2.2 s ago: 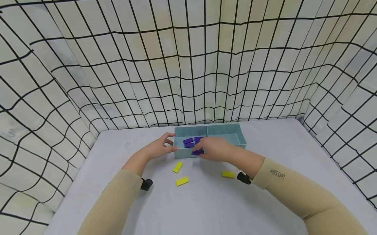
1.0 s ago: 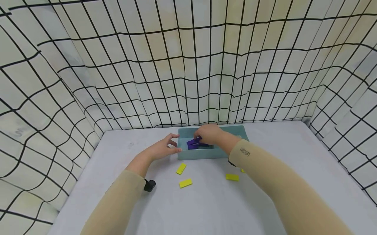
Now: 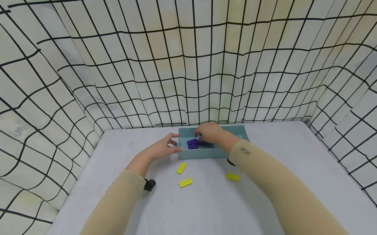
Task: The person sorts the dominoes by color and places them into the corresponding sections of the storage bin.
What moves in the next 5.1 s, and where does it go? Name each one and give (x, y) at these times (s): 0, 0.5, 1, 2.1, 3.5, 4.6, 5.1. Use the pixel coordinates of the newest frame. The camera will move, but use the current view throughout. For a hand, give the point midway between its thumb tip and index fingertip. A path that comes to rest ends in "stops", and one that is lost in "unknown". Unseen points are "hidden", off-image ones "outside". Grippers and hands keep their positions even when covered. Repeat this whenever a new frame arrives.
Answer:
yellow domino: (247, 171) (247, 171) (247, 171) (247, 171) (247, 158) (227, 137) (223, 137)
right hand: (190, 139) (196, 139) (208, 145) (238, 168) (239, 160) (218, 138) (215, 139)

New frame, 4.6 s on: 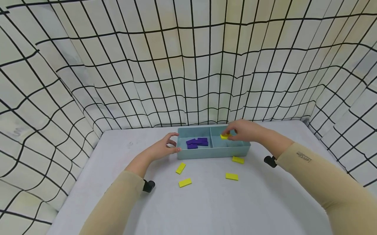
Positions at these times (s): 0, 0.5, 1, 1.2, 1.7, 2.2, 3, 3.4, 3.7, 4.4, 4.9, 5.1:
right hand: (217, 138) (214, 138) (213, 140) (212, 141) (211, 140) (213, 137) (229, 145) (240, 151) (238, 159) (231, 164) stops

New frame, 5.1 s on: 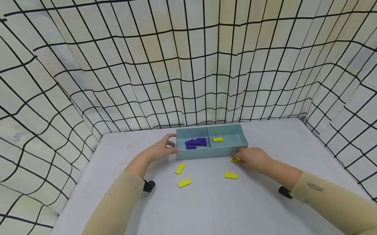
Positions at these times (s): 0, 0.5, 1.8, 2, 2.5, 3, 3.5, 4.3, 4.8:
yellow domino: (236, 159) (234, 157) (230, 136) stops
right hand: (228, 162) (227, 159) (222, 139) (222, 140) (222, 138) (222, 138) (220, 137) (221, 142) (224, 152)

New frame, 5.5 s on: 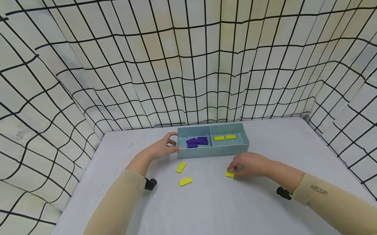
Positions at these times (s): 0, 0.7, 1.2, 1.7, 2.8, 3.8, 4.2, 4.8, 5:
yellow domino: (232, 174) (231, 174) (232, 167) (230, 149) (220, 141) stops
right hand: (223, 174) (222, 175) (223, 168) (222, 150) (213, 141) (213, 140) (216, 138) (217, 141) (215, 144)

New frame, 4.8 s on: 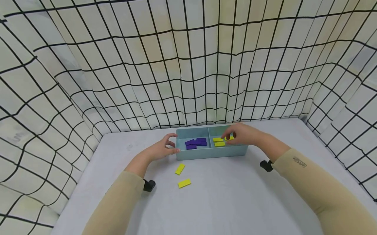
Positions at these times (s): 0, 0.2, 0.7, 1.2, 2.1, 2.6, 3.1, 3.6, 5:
yellow domino: (184, 183) (184, 183) (184, 183) (184, 183) (184, 183) (183, 184) (183, 180) (188, 170) (230, 139)
right hand: (216, 142) (214, 145) (203, 155) (191, 170) (175, 182) (175, 185) (174, 181) (178, 172) (221, 141)

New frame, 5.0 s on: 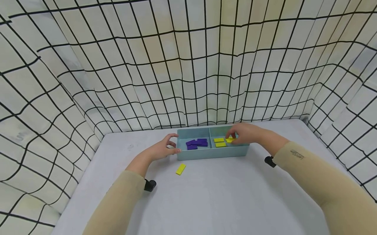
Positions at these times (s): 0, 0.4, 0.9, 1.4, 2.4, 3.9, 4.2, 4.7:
right hand: (222, 141) (222, 142) (222, 143) (221, 141) (213, 145) (179, 170) (174, 171) (174, 172)

